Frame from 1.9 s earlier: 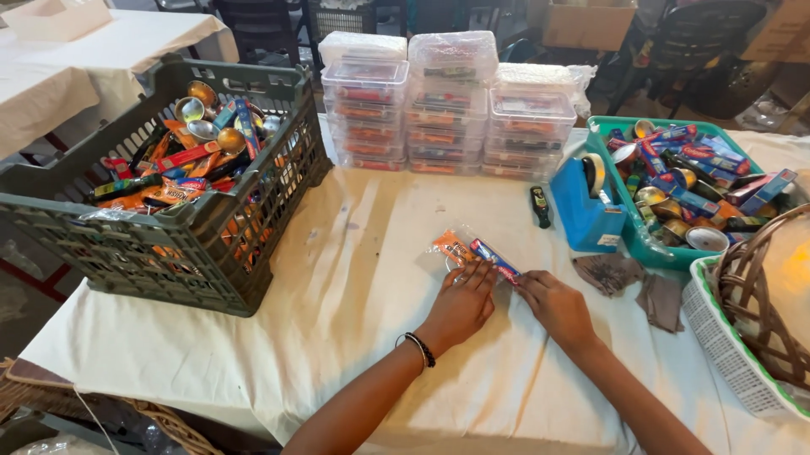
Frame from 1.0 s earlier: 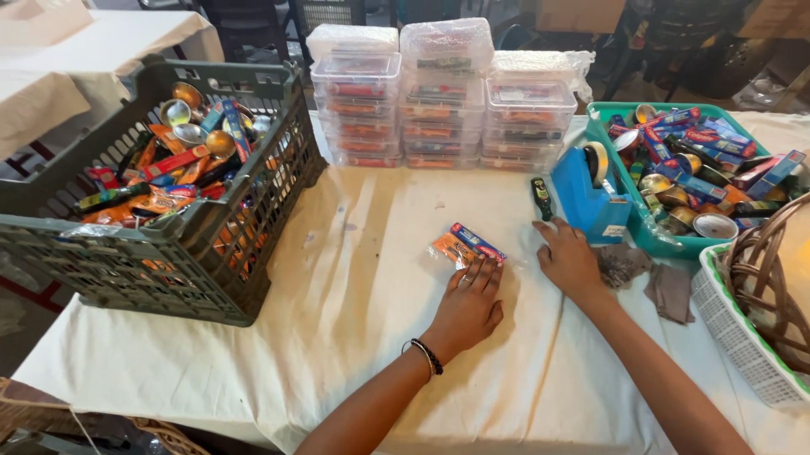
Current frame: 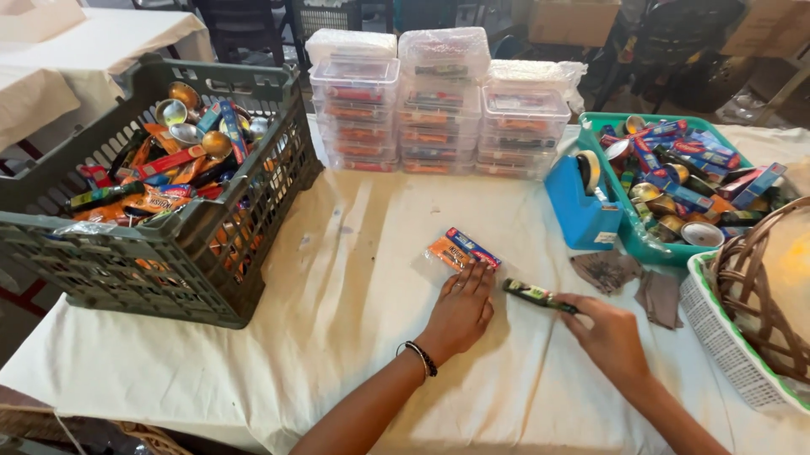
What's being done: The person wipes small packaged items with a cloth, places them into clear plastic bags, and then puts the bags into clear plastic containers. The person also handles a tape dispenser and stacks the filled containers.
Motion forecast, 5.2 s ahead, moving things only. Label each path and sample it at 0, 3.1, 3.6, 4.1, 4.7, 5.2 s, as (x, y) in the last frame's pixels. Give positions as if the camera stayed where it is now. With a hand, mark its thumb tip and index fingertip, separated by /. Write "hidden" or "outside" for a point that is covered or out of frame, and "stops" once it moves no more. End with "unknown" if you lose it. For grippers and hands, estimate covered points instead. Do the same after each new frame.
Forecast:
clear plastic bag with orange sachet: (449, 254) (471, 251) (485, 249) (461, 256) (506, 204) (516, 209)
small blue and red toothpaste box: (472, 248) (486, 240) (506, 238) (486, 250) (529, 201) (529, 201)
small dark green bottle: (537, 296) (458, 263) (472, 260) (441, 266) (492, 209) (505, 215)
clear plastic container with hinged lid: hidden hidden hidden (355, 372) (446, 275) (441, 256)
right hand: (561, 316)/(560, 295) (490, 291)/(501, 286) (511, 291)/(522, 286) (449, 298)/(439, 269) (499, 223)/(483, 213) (592, 416)/(583, 374)

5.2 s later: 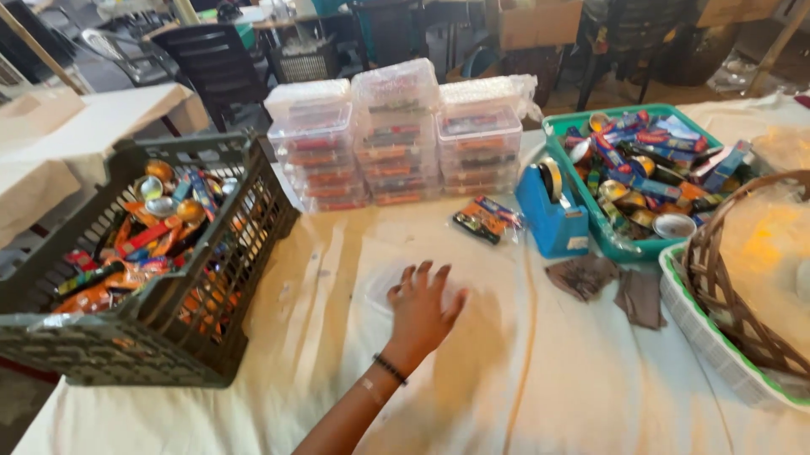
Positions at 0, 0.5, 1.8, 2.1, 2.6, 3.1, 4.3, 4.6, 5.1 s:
clear plastic container with hinged lid: (408, 291) (445, 280) (474, 304) (467, 301) (482, 298) (468, 304) (467, 306) (475, 301) (463, 303)
brown cloth with dark print: (582, 277) (582, 277) (531, 296) (489, 305) (445, 295) (504, 268) (488, 300) (462, 299) (470, 270)
left hand: (457, 294)/(445, 267) (465, 325)/(490, 323) (474, 357)/(420, 275) (468, 351)/(410, 272) (461, 345)/(409, 273) (469, 347)/(412, 273) stops
right hand: outside/(540, 422) outside (539, 291)/(535, 281) (475, 346)/(473, 314) (428, 334)/(426, 293) (467, 290)/(480, 259) (480, 275)/(500, 242) (445, 322)/(450, 286) (463, 289)/(449, 262)

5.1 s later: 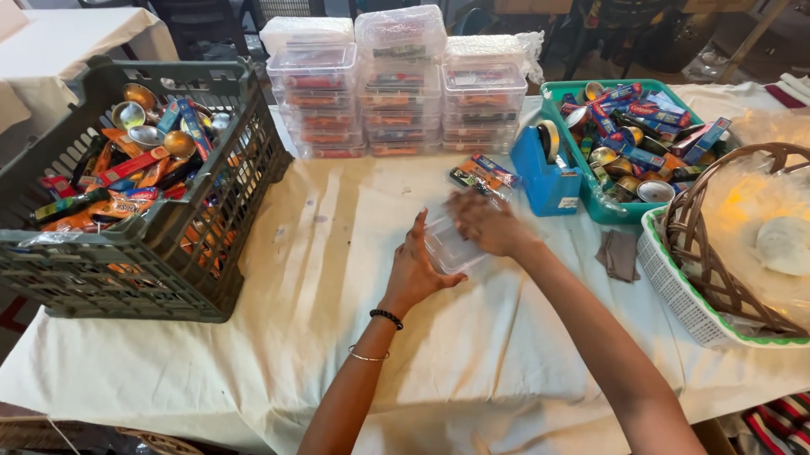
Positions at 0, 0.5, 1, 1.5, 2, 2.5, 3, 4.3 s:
clear plastic container with hinged lid: (463, 239) (473, 236) (478, 223) (474, 212) (461, 221) (455, 210) (474, 211) (473, 211)
brown cloth with dark print: (468, 212) (468, 234) (550, 192) (458, 219) (468, 200) (491, 158) (517, 173) (488, 229)
left hand: (465, 280)/(419, 209) (461, 273)/(423, 206) (455, 244)/(444, 230) (435, 222)/(436, 228) (418, 213)/(450, 234) (405, 211)/(451, 224) (430, 227)/(456, 233) (455, 248)/(446, 213)
right hand: (460, 229)/(447, 205) (452, 250)/(459, 222) (549, 205)/(542, 185) (459, 244)/(449, 218) (465, 233)/(453, 211) (483, 187)/(487, 149) (515, 185)/(519, 161) (478, 223)/(491, 205)

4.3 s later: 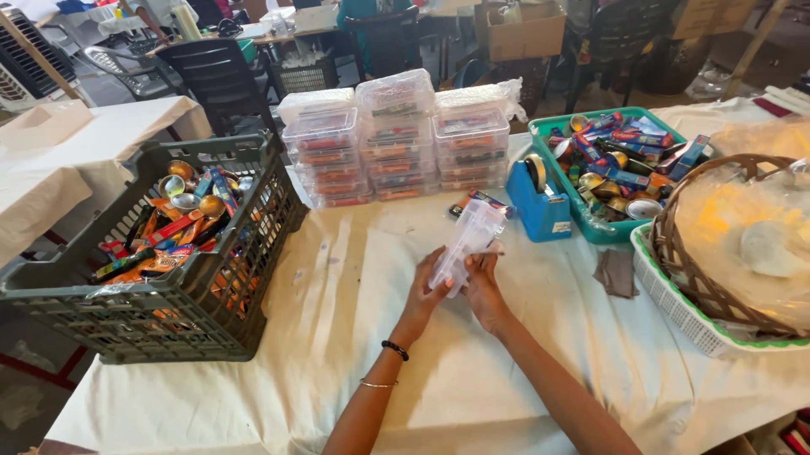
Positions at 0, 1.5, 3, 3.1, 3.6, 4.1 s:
clear plastic bag with orange sachet: (471, 202) (471, 202) (471, 202) (471, 202) (471, 202) (481, 220)
small dark green bottle: (457, 211) (457, 211) (457, 211) (457, 211) (457, 211) (475, 229)
clear plastic container with hinged lid: (467, 245) (432, 238) (431, 247) (431, 247) (409, 266) (426, 250)
brown cloth with dark print: (485, 262) (486, 264) (471, 273) (472, 272) (553, 279) (568, 271)
left hand: (451, 281)/(443, 250) (394, 259)/(353, 268) (408, 269)/(380, 256) (404, 267)/(386, 257) (385, 272)/(373, 253) (456, 244)/(454, 239)
right hand: (472, 256)/(487, 239) (468, 264)/(451, 250) (446, 276)/(441, 276) (457, 265)/(444, 277) (540, 284)/(570, 267) (500, 205)/(503, 202)

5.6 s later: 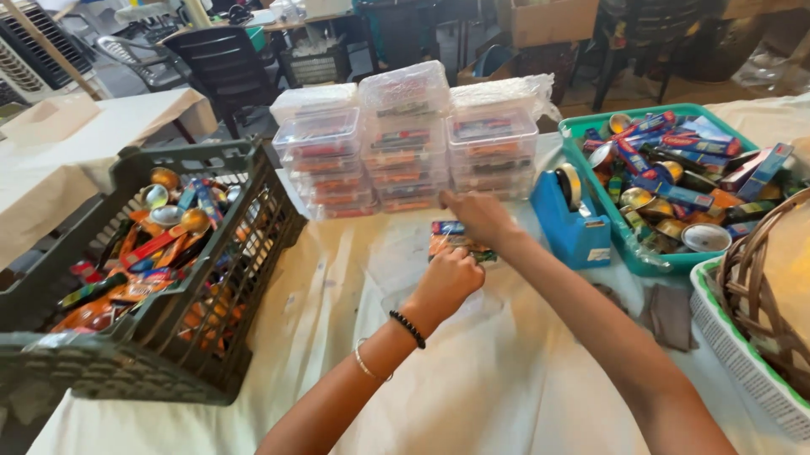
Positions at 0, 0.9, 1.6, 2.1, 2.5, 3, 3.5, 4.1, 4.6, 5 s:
clear plastic bag with orange sachet: (456, 241) (409, 288) (435, 290) (454, 291) (453, 307) (474, 308) (480, 318) (467, 317) stops
small blue and red toothpaste box: (449, 227) (404, 287) hidden hidden hidden hidden (478, 299) (465, 299) stops
small dark green bottle: (473, 255) hidden hidden hidden hidden hidden (482, 337) (468, 333) stops
clear plastic container with hinged lid: (443, 297) (443, 297) (443, 297) (440, 300) (448, 326) (459, 330) (474, 328) (470, 328) (474, 332) (475, 337)
left hand: (461, 278)/(463, 278) (441, 312)/(445, 313) (442, 316)/(450, 314) (451, 310)/(461, 290) (455, 332)/(466, 304) (472, 326)/(477, 315) (476, 319)/(476, 292) (447, 351)/(393, 268) (444, 350)/(431, 283) (448, 353)/(426, 282)
right hand: (457, 216)/(446, 202) (414, 279)/(408, 273) (413, 285)/(404, 273) (460, 251)/(459, 235) (478, 271)/(475, 252) (487, 277)/(476, 263) (503, 284)/(502, 255) (539, 256)/(508, 261) (513, 277)/(500, 272) (503, 345)/(487, 284)

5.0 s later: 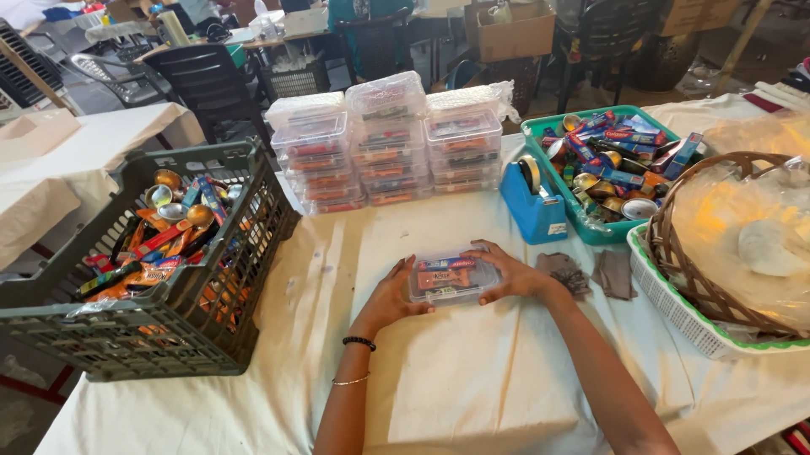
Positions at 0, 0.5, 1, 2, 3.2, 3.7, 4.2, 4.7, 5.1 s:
clear plastic bag with orange sachet: (444, 279) (443, 269) (415, 128) (386, 125) stops
small blue and red toothpaste box: (445, 264) (446, 254) (420, 120) (382, 117) hidden hidden hidden hidden hidden
clear plastic container with hinged lid: (453, 277) (452, 268) (423, 129) (384, 123) stops
left hand: (433, 313)/(412, 257) (432, 303)/(408, 253) (428, 293)/(424, 272) (427, 295)/(423, 271) (481, 265)/(484, 261) (401, 175)/(396, 186) (215, 262)/(218, 257) (242, 257)/(242, 241) (181, 193)/(184, 167)
right hand: (479, 303)/(464, 255) (477, 297)/(465, 250) (440, 156)/(445, 113) (401, 137)/(409, 115) (514, 270)/(516, 262) (514, 277)/(514, 264) stops

